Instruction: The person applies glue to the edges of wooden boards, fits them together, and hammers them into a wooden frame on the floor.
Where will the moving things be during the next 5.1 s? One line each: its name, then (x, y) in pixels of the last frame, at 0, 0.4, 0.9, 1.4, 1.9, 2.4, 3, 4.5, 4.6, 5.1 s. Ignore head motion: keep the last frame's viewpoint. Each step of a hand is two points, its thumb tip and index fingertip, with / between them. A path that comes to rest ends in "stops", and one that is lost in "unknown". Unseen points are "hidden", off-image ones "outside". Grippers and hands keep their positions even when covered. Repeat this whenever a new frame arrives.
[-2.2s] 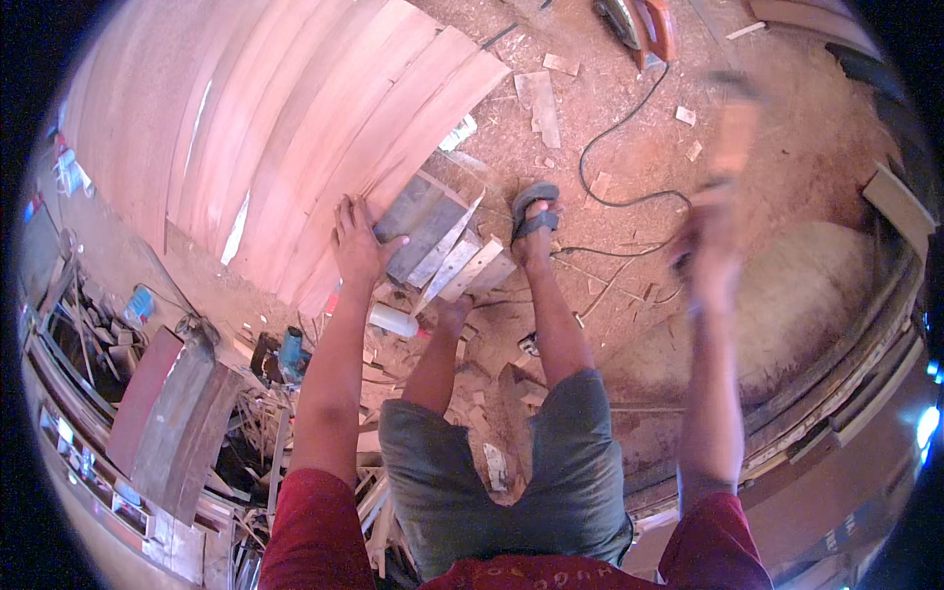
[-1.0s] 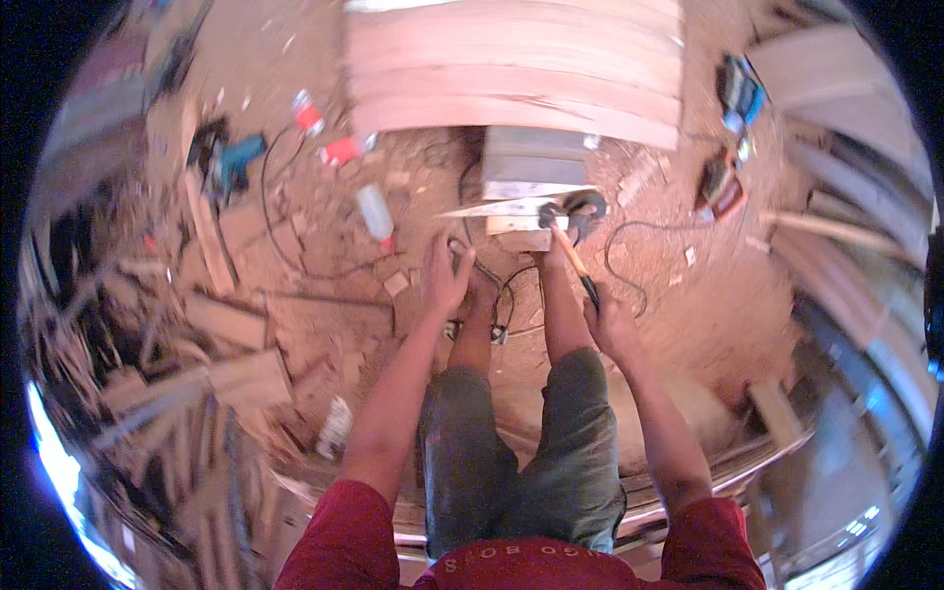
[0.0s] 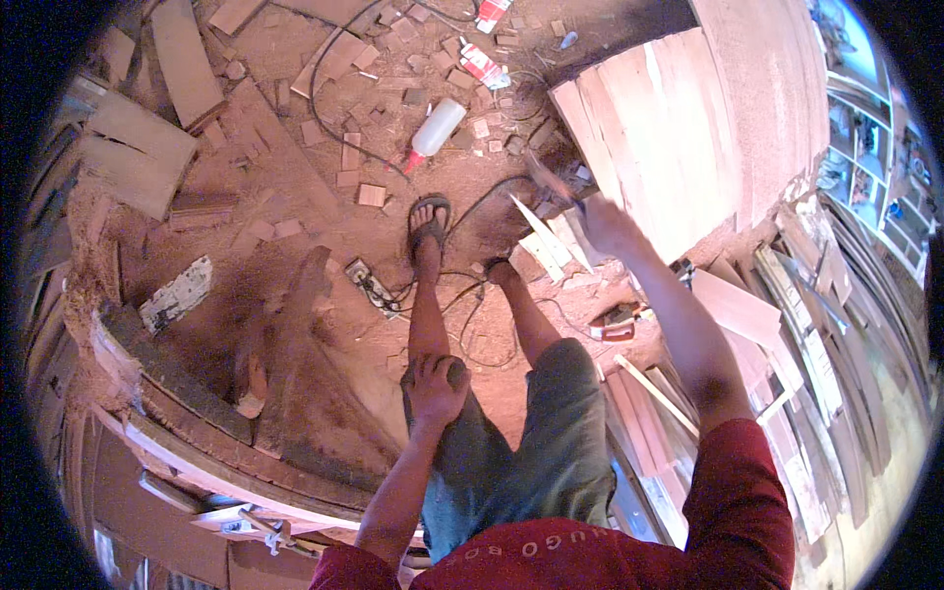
claw hammer with wooden handle: (558, 187) (561, 242) (569, 278) (662, 262) (648, 254) (650, 244) (650, 244) (694, 235) (699, 241) (694, 205)
left hand: (467, 378)/(453, 363) (459, 365)/(445, 349) (494, 265)/(479, 246) (629, 196)/(660, 158) (618, 188)/(653, 154) (615, 184)/(652, 150) (614, 185)/(651, 149) stops
right hand: (585, 213)/(591, 214) (576, 270)/(581, 261) (566, 323)/(568, 325) (642, 284)/(639, 289) (644, 274)/(637, 277) (649, 272)/(642, 275) (650, 269)/(642, 270) (682, 256)/(680, 258) (688, 257)/(686, 258) (682, 226)/(679, 227)

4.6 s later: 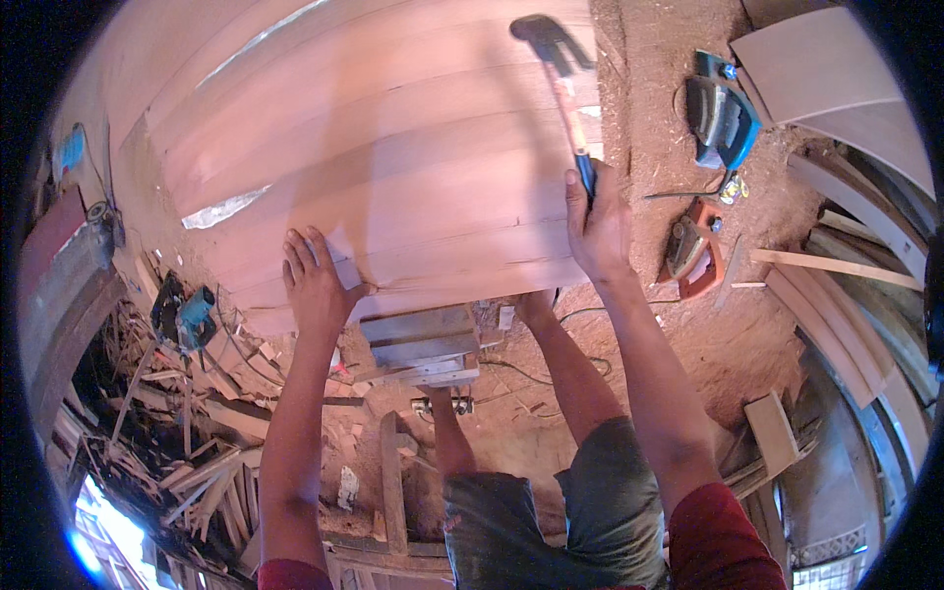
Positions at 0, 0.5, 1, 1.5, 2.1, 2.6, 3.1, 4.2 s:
claw hammer with wooden handle: (566, 103) (447, 109) (381, 118) (415, 109) (499, 91) (514, 98) (596, 127) (241, 193)
left hand: (363, 290)/(309, 229) (372, 284)/(314, 224) (367, 271)/(318, 221) (360, 263)/(320, 221) (365, 260)/(322, 220) (369, 278)/(318, 222) (373, 278)/(320, 220) (356, 243)/(331, 211)
right hand: (570, 177)/(587, 166) (474, 174)/(489, 166) (417, 178)/(442, 169) (445, 174)/(469, 166) (503, 165)/(524, 165) (511, 165)/(532, 172) (555, 188)/(572, 192) (277, 217)/(288, 195)

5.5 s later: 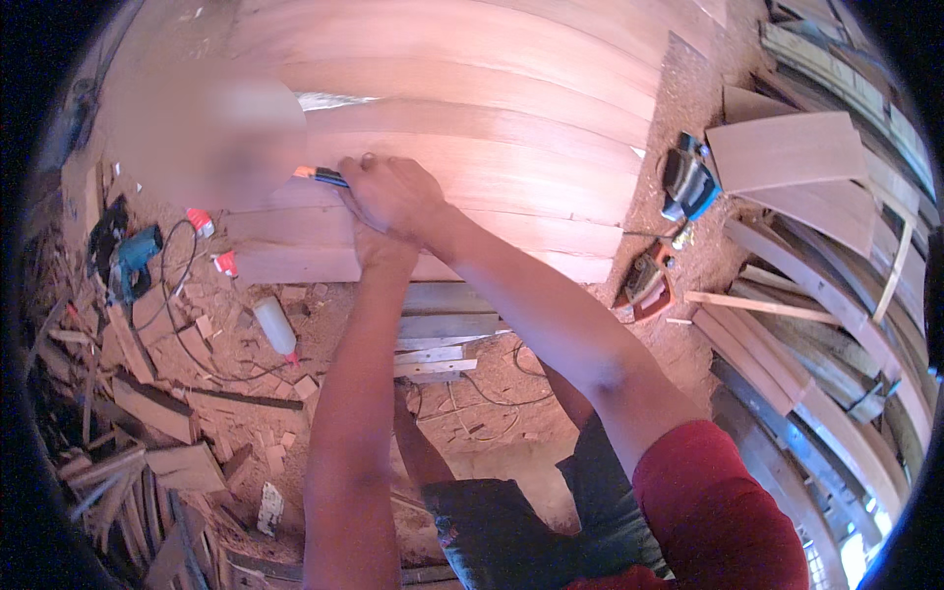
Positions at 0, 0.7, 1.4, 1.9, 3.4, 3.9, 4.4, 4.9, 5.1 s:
claw hammer with wooden handle: (299, 171) (571, 271) (575, 283) (610, 97) (526, 11) (495, 23) (546, 189) (456, 302) (439, 305)
left hand: (418, 210)/(396, 175) (411, 243)/(386, 161) (408, 246)/(380, 163) (407, 243)/(381, 162) (417, 240)/(387, 163) (409, 228)/(385, 164) (420, 234)/(396, 158) (420, 433)/(391, 407) (441, 513)/(423, 495)
right hand: (344, 187)/(355, 169) (568, 316)/(576, 307) (571, 327)/(576, 319) (590, 156)/(596, 150) (526, 71)/(538, 77) (493, 80)/(506, 93) (549, 240)/(557, 237) (470, 336)/(489, 324) (444, 347)/(467, 333)

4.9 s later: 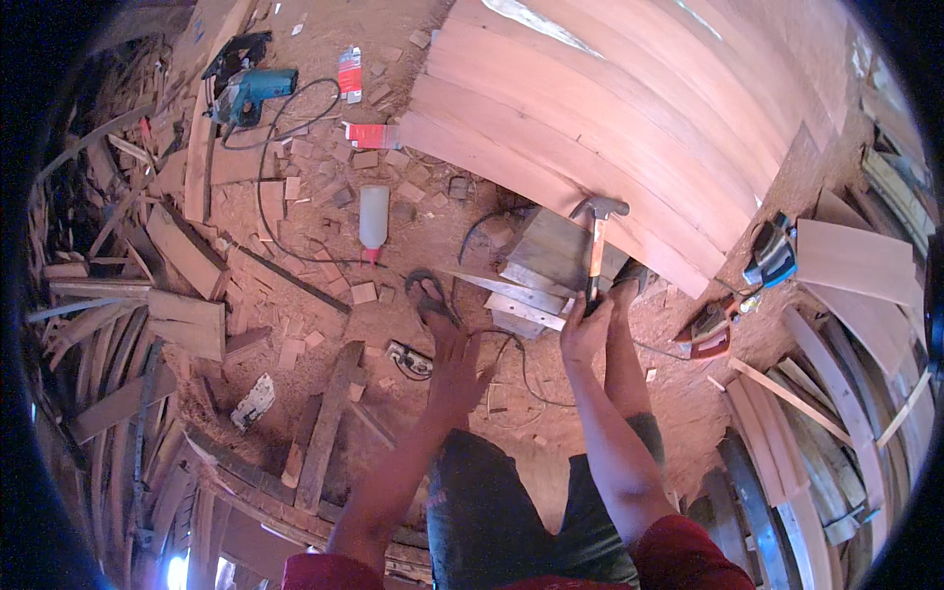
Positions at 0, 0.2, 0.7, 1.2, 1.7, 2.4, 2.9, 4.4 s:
claw hammer with wooden handle: (597, 251) (579, 248) (578, 262) stops
left hand: (492, 370)/(475, 332) (463, 465)/(450, 441) (357, 436)/(353, 420) (266, 428)/(261, 410) (356, 478)/(344, 456) unknown
right hand: (583, 294)/(599, 292) (550, 296)/(574, 293) (596, 449)/(619, 433) (568, 565)/(585, 543) (589, 539)/(596, 528) (549, 522)/(552, 517) (634, 499)/(641, 489) (535, 549)/(536, 538)

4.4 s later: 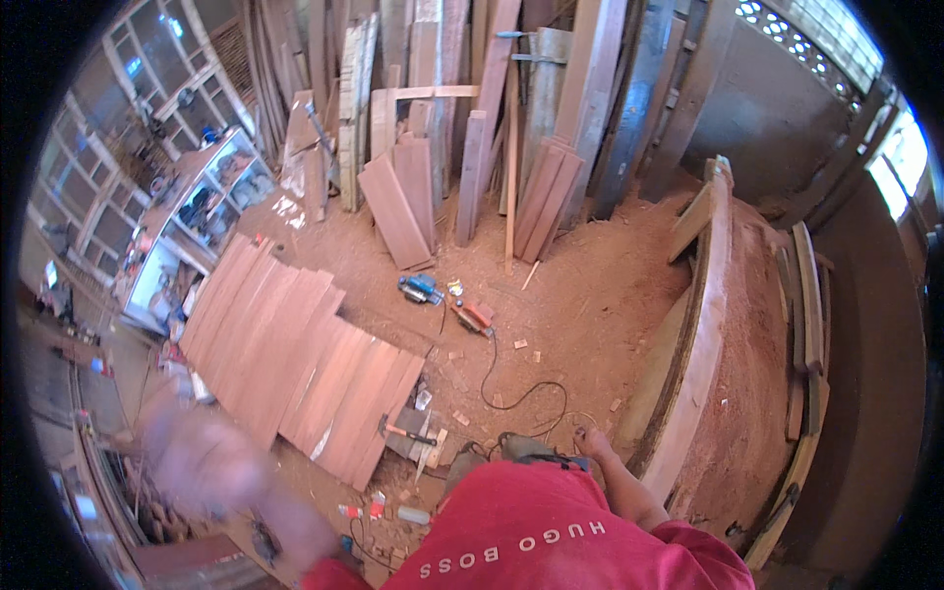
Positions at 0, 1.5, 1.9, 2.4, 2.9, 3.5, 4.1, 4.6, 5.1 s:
left hand: (207, 367)/(221, 363) (498, 350)/(490, 348) (513, 310)/(509, 309) (514, 230)/(510, 234) (501, 218)/(498, 222) (471, 159)/(471, 163) (483, 166)/(483, 170) (481, 159)/(480, 163) (510, 148)/(507, 152)
right hand: (576, 433)/(579, 430) (659, 343)/(660, 346) (638, 304)/(640, 307) (642, 210)/(646, 215) (600, 66)/(602, 64) (607, 28)/(624, 33) (604, 28)/(619, 37) (600, 28)/(615, 35) (592, 61)/(597, 59)

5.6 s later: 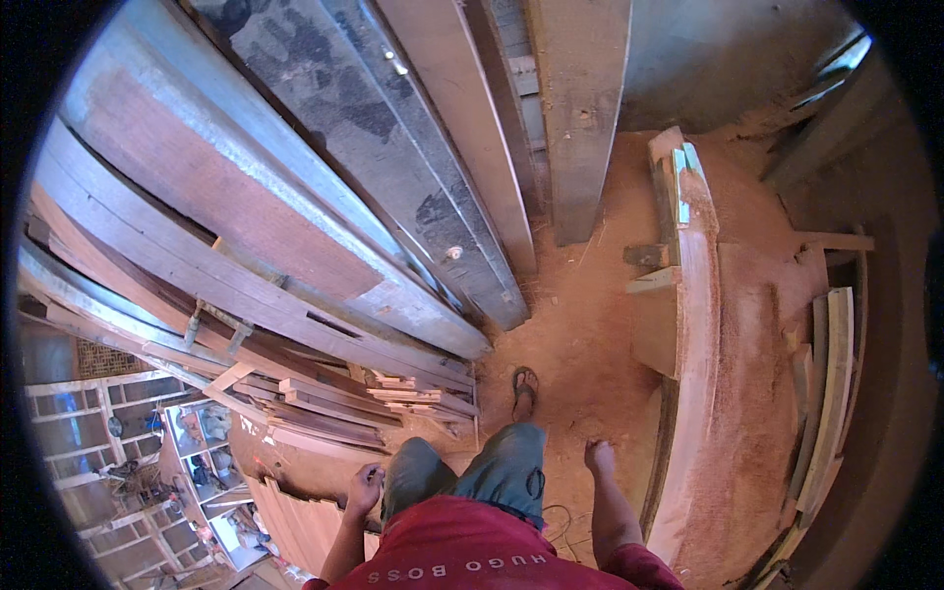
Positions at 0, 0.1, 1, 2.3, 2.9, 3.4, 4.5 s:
left hand: (381, 471)/(379, 467) (385, 479)/(384, 476) (550, 574)/(552, 568) outside/(631, 575) outside outside outside
right hand: (588, 440)/(595, 447) (594, 437)/(601, 445) (497, 413)/(504, 399) (505, 483)/(498, 473) (474, 495)/(470, 484) (450, 570)/(447, 564) outside

